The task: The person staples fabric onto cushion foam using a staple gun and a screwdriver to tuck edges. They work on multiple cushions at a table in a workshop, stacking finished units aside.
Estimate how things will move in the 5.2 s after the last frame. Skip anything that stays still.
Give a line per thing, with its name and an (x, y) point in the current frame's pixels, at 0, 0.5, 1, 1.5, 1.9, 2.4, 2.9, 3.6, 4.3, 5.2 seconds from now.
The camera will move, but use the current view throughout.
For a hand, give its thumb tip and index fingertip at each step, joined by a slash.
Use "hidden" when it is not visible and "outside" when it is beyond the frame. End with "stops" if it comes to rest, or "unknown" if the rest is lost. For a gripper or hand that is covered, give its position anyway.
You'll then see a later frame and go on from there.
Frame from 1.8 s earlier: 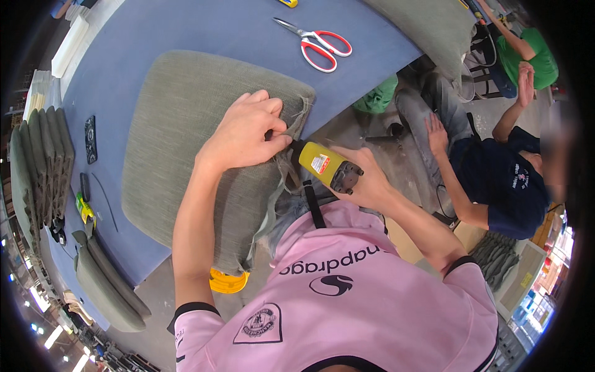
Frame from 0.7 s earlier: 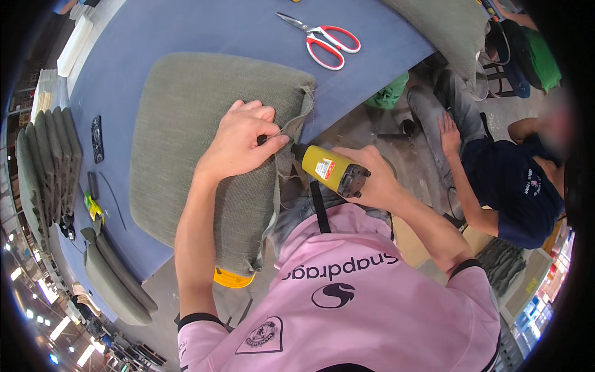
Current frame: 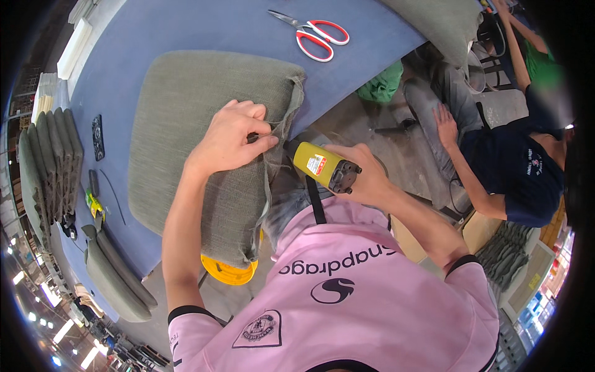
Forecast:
yellow pneumatic staple gun: (323, 166) (326, 160) (320, 171) (317, 167) (318, 178) (323, 172) (319, 182) (313, 195) (311, 182) (314, 173)
left hand: (271, 144)/(250, 141) (280, 138)/(260, 138) (270, 152)/(254, 151) (270, 154)/(253, 154) (265, 161)/(248, 157) (268, 167)/(251, 166) (267, 169)/(251, 166) (261, 174)/(242, 169) (264, 170)/(246, 170) (261, 159)/(241, 159)
right hand: (327, 185)/(322, 155) (324, 182)/(320, 154) (324, 192)/(316, 162) (325, 192)/(320, 153) (321, 201)/(314, 170) (325, 198)/(319, 162) (319, 201)/(312, 176) (314, 214)/(306, 184) (314, 207)/(312, 177) (325, 191)/(315, 163)

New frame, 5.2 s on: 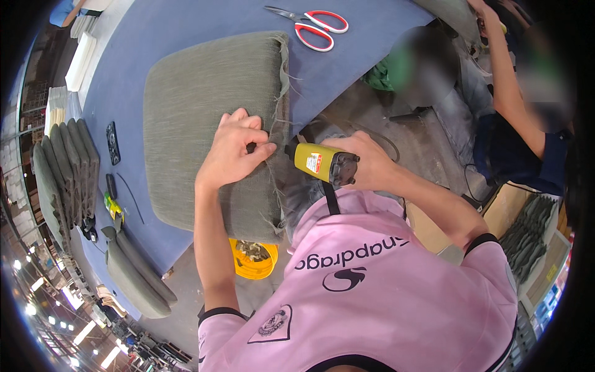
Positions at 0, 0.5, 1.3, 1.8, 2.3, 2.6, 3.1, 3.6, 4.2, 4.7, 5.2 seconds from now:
yellow pneumatic staple gun: (323, 163) (317, 161) (324, 178) (324, 167) (324, 181) (324, 183) (331, 164) (328, 162) (331, 161) (326, 171) (328, 175)
left hand: (269, 152)/(250, 153) (275, 147)/(258, 152) (271, 160)/(254, 161) (279, 157)/(261, 159) (270, 168)/(252, 168) (274, 169)/(255, 168) (277, 142)/(260, 146) (276, 151)/(260, 152) (280, 157)/(264, 159) (275, 164)/(258, 161) (282, 171)/(265, 171)
right hand: (335, 181)/(322, 153) (325, 176)/(320, 151) (331, 194)/(317, 169) (332, 188)/(322, 165) (332, 197)/(317, 171) (328, 199)/(315, 173) (339, 187)/(327, 152) (345, 181)/(326, 146) (342, 176)/(334, 155) (338, 189)/(326, 165) (335, 191)/(326, 169)

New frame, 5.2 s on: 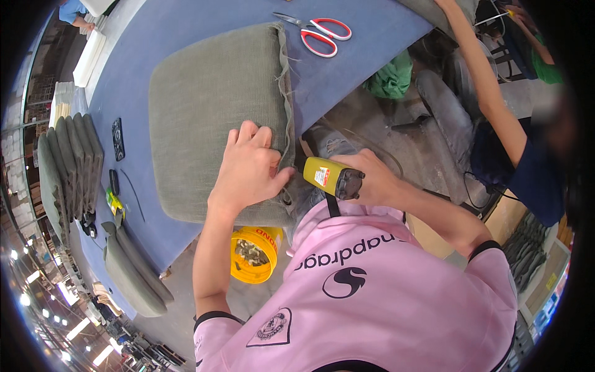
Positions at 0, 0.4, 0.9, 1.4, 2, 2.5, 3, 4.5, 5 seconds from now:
olive green fabric cushion: (218, 123) (222, 122) (222, 122) (231, 111) (231, 112) (230, 106) (233, 111) (229, 118) (232, 121)
yellow pneumatic staple gun: (330, 177) (326, 179) (330, 178) (360, 175) (344, 165) (336, 164) (350, 166) (341, 178) (357, 175)
left hand: (285, 171)/(268, 171) (280, 174)/(263, 171) (284, 167)/(270, 169) (295, 148)/(279, 151) (290, 159)/(267, 160) (294, 137)/(277, 148) (291, 170)/(271, 170) (295, 172)/(281, 175) (295, 177)/(279, 181)
right hand: (337, 193)/(328, 171) (334, 194)/(326, 174) (339, 190)/(332, 172) (363, 191)/(353, 167) (355, 173)/(338, 154) (351, 175)/(347, 160) (356, 178)/(346, 156) (352, 187)/(344, 170) (368, 197)/(353, 162)

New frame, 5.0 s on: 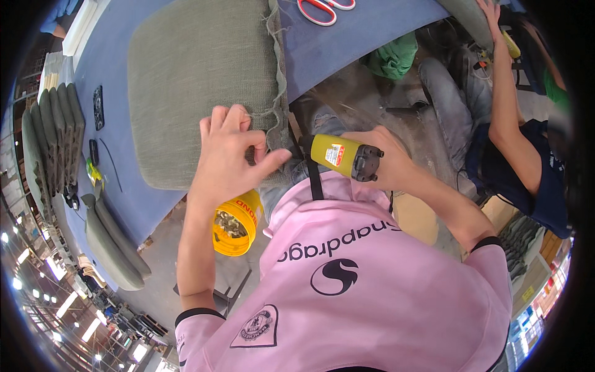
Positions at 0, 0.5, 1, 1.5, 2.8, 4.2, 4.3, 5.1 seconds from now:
olive green fabric cushion: (206, 88) (204, 90) (204, 84) (205, 92) (171, 98) (225, 124) (226, 124) (235, 123)
yellow pneumatic staple gun: (342, 156) (328, 164) (333, 167) (327, 182) outside outside stops
left hand: (272, 154)/(254, 156) (269, 164)/(250, 161) (263, 156)/(247, 153) (268, 167)/(247, 167) (225, 194)/(206, 167) (128, 145)/(127, 138) (128, 146)/(128, 140) (127, 155)/(135, 147)
right hand: (351, 182)/(339, 142) (338, 181)/(323, 157) (338, 184)/(329, 157) (334, 194)/(320, 168) outside outside outside outside

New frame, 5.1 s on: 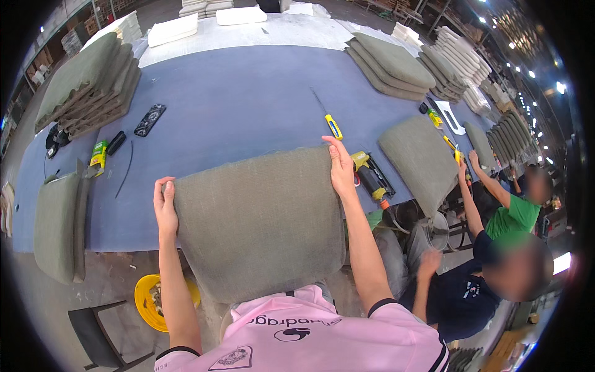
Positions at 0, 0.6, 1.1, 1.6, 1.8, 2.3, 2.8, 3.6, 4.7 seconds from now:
olive green fabric cushion: (260, 223) (259, 222) (253, 226) (256, 218) (255, 218) (260, 219) (276, 224) (248, 217) (274, 232)
yellow and blue screwdriver: (328, 117) (326, 117) (330, 88) (320, 109) (334, 82) (325, 112) (330, 112) (328, 112) (336, 136)
left hand: (169, 182)/(174, 182) (170, 183)/(174, 184) (165, 186)/(171, 186) (168, 182)/(175, 181) (167, 184)/(174, 182) (173, 184)/(178, 179) (183, 181)/(184, 179) (166, 183)/(166, 177) (161, 147)/(146, 134)
right hand: (332, 145)/(325, 143) (320, 120)/(327, 117) (326, 88)/(330, 88) (313, 102)/(315, 105) (318, 87)/(319, 93) (316, 102)/(319, 106) (319, 110)/(322, 114) (315, 113)/(325, 117) (325, 153)/(326, 158)

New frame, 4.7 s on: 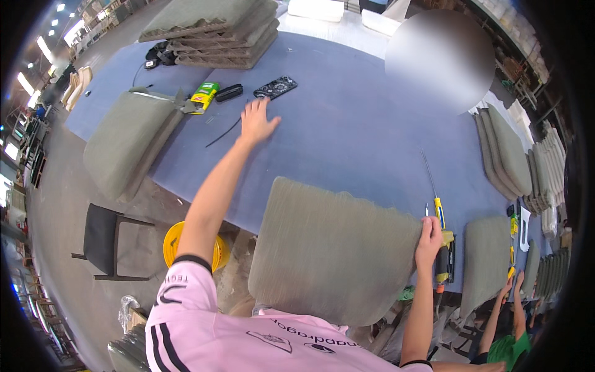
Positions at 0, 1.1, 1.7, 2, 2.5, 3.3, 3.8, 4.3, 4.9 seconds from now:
olive green fabric cushion: (335, 251) (341, 256) (325, 153) outside outside stops
olive green fabric cushion: (125, 141) (125, 141) (125, 141) (125, 141) (125, 141) (129, 116) (135, 110) (236, 128) (320, 111)
left hand: (276, 120)/(264, 100) (271, 82)/(259, 78) (238, 129)/(186, 92) outside (210, 269)/(211, 272) (102, 144)/(113, 147) (97, 133)/(113, 131) (217, 185)/(247, 187) (231, 29)/(244, 39)
right hand: (428, 219)/(424, 223) (417, 211)/(415, 217) (408, 26)/(437, 36) unknown

